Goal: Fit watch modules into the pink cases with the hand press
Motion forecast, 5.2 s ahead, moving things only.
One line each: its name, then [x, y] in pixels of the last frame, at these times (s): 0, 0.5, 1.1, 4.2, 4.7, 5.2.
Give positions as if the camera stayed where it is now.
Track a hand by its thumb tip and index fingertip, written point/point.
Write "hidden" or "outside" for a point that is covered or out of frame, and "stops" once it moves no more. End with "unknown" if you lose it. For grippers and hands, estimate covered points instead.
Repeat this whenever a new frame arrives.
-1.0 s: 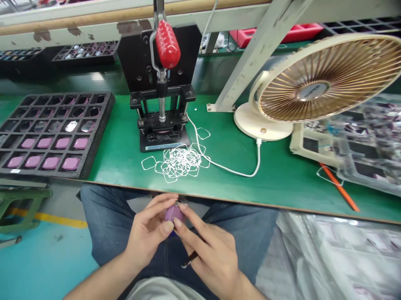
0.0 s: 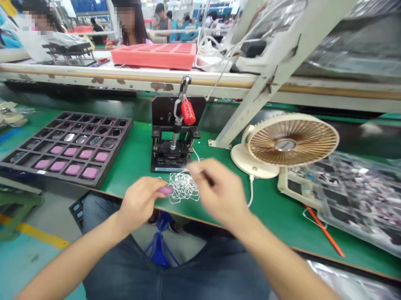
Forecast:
pink watch case with back cover: [165, 190] [172, 171] [152, 168] hidden hidden hidden
black tweezers: [207, 178] [210, 32] hidden hidden [241, 206] [237, 212]
red-handled press lever: [187, 112] [201, 26] [189, 112] stops
left hand: [161, 191]/[171, 184] [170, 172]/[174, 171] [150, 170]/[154, 164] [26, 150]/[18, 147] unknown
right hand: [188, 169]/[189, 175] [202, 32]/[201, 26] [171, 156]/[169, 151] unknown

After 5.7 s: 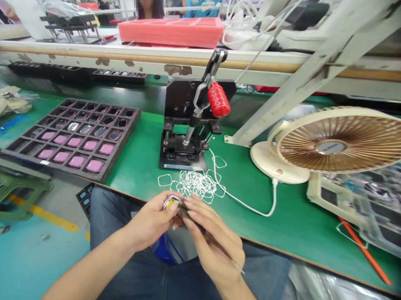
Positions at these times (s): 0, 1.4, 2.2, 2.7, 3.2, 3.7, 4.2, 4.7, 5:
watch module with yellow battery: [172, 204] [179, 209] [181, 187] [183, 207] [203, 238] [204, 242] [207, 229] [193, 220] [188, 219]
black tweezers: [210, 237] [211, 259] [264, 216] outside outside [392, 182] outside [224, 266] [220, 266]
left hand: [181, 202]/[184, 200] [185, 204]/[186, 195] [177, 179]/[180, 174] [185, 202]/[182, 190] [206, 229]/[199, 218] [207, 231]/[201, 222] [202, 218]/[202, 211] [191, 222]/[188, 214] [188, 224]/[183, 216]
right hand: [188, 223]/[187, 217] [191, 227]/[184, 221] [231, 194]/[226, 190] outside [378, 187]/[395, 187] [383, 190]/[375, 182] outside [200, 236]/[199, 236] [197, 237]/[196, 238]

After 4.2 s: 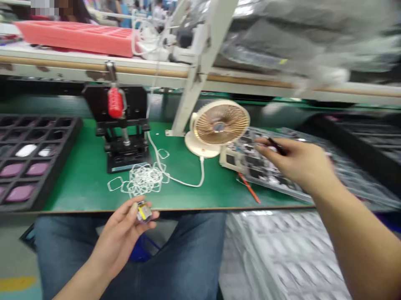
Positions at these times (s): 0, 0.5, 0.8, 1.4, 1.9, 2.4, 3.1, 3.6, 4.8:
watch module with yellow battery: [144, 212] [130, 209] [126, 210] [125, 208] [139, 227] [172, 252] [178, 251] [174, 242] [142, 234]
pink back cover: hidden hidden hidden hidden hidden hidden hidden [209, 244] [147, 233]
black tweezers: [276, 146] [153, 235] [152, 236] [150, 230] [163, 243] [297, 239] [257, 222] [231, 255] [161, 248]
left hand: [137, 205]/[142, 198] [127, 211]/[126, 205] [125, 214]/[122, 209] [124, 213]/[118, 197] [133, 230]/[130, 212] [173, 243]/[170, 235] [177, 244]/[175, 234] [169, 239]/[174, 224] [139, 233]/[144, 218]
right hand: [253, 145]/[254, 142] [139, 220]/[133, 220] [138, 222]/[132, 223] [137, 218]/[131, 214] [139, 239]/[140, 218] [281, 230]/[284, 235] [252, 224]/[256, 225] [224, 244]/[213, 237] [154, 240]/[151, 234]

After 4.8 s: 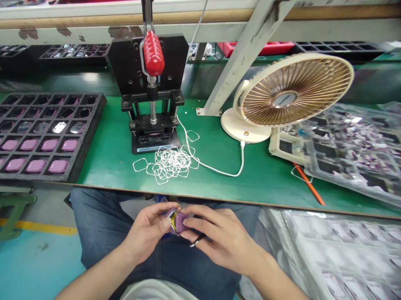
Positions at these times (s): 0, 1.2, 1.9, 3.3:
watch module with yellow battery: [174, 221] [170, 216] [168, 220] [121, 154]
pink back cover: [180, 222] [172, 215] [168, 218] [121, 153]
black tweezers: [197, 241] [185, 250] [181, 242] hidden
left hand: [171, 221]/[175, 205] [172, 227]/[167, 204] [165, 216]/[164, 205] [124, 156]/[124, 148]
right hand: [189, 230]/[185, 223] [186, 229]/[171, 219] [172, 228]/[177, 238] [159, 137]/[156, 134]

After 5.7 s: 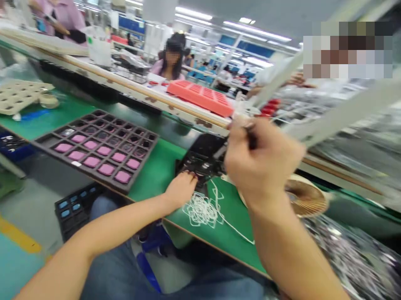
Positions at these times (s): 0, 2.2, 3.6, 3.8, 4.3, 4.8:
watch module with yellow battery: hidden [153, 194] [204, 223] [204, 216] [192, 208] [185, 226]
black tweezers: [251, 137] [240, 248] [238, 261] [245, 249] [265, 237] [347, 240]
red-handled press lever: [266, 112] [246, 158] stops
left hand: [197, 190]/[201, 181] [157, 191]/[154, 183] [210, 219]/[207, 214] [210, 213]/[204, 207] [203, 212]/[195, 203] [192, 227]/[181, 208]
right hand: [234, 119]/[226, 134] [222, 238]/[221, 237] [213, 238]/[219, 234] [223, 228]/[229, 225] [259, 228]/[243, 224] [333, 238]/[339, 244]

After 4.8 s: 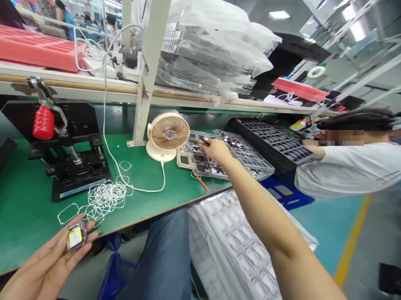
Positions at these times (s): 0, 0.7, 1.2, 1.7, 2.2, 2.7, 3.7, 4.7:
watch module with yellow battery: [76, 237] [91, 247] [100, 224] [74, 231] [74, 238] [81, 241] [148, 263] [99, 253]
black tweezers: [205, 142] [206, 139] [202, 166] [113, 227] [115, 230] [110, 246] [232, 198] [130, 261]
small metal watch button: hidden hidden [180, 170] [83, 240] [84, 246] hidden hidden hidden
left hand: [75, 236]/[75, 215] [90, 241]/[90, 219] [91, 222]/[97, 210] [66, 240]/[62, 219] [69, 254]/[62, 236] [74, 254]/[70, 239] [143, 251]/[145, 244] [99, 261]/[102, 236]
right hand: [200, 145]/[204, 146] [198, 145]/[204, 145] [178, 170]/[180, 170] [86, 237]/[87, 240] [86, 240]/[88, 243] [91, 243]/[96, 243] [226, 200]/[231, 203] [110, 261]/[108, 249]

